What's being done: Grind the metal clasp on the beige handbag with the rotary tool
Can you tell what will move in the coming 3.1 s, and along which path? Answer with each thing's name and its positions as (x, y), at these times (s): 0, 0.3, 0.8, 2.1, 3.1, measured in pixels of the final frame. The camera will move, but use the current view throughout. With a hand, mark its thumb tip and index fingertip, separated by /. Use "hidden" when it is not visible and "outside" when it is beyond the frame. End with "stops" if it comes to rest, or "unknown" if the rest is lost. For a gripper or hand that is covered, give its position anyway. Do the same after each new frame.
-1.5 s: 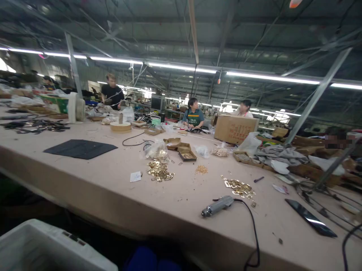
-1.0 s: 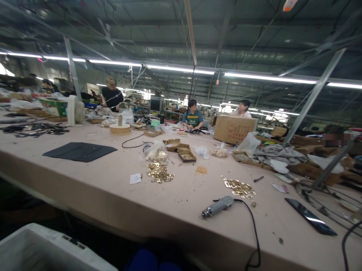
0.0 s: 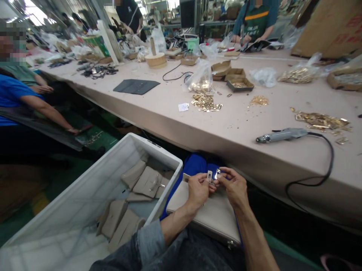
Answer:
small metal clasp: (218, 174) (215, 175) (210, 176) stops
right hand: (218, 174)/(220, 169) (216, 174)/(219, 170) (213, 173)/(212, 172) stops

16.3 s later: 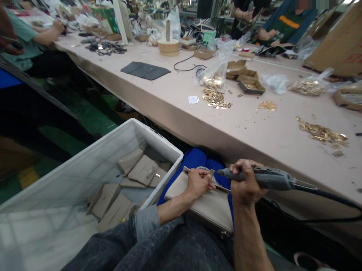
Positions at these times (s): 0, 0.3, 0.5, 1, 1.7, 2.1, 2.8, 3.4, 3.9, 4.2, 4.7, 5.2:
grey corded rotary tool: (259, 178) (255, 177) (250, 173) (248, 172) (338, 137) (299, 128) (292, 125) (295, 127) (296, 128) stops
beige handbag: (206, 202) (205, 202) (206, 202) (205, 203) (213, 188) (215, 184) (217, 183) (217, 183) stops
left hand: (213, 175)/(213, 177) (214, 175)/(214, 178) (215, 175)/(215, 179) (215, 176)/(215, 180) (217, 173)/(215, 177) (216, 171)/(214, 175) stops
right hand: (245, 162)/(245, 168) (239, 162)/(240, 167) (228, 162)/(232, 167) (223, 164)/(228, 168) (357, 116)/(340, 123) (311, 114)/(306, 122) (299, 115)/(299, 122) (301, 117)/(302, 123) (302, 117)/(303, 126) stops

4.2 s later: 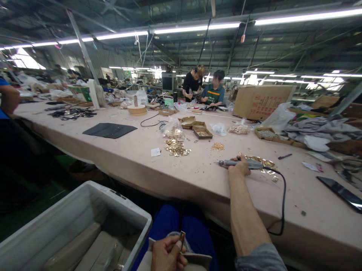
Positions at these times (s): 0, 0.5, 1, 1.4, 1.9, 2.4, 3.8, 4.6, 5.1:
grey corded rotary tool: (241, 164) (242, 165) (243, 165) (242, 165) (242, 165) (242, 165) (241, 164) (232, 192) (220, 230)
beige handbag: (189, 262) (189, 263) (189, 265) (188, 266) (188, 267) (188, 268) (185, 268) outside outside

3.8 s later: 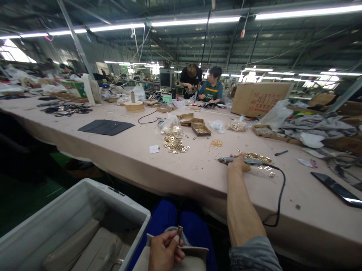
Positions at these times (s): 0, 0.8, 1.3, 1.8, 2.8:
grey corded rotary tool: (240, 160) (232, 188) (220, 223) (211, 227) (192, 224)
beige handbag: (186, 259) outside outside stops

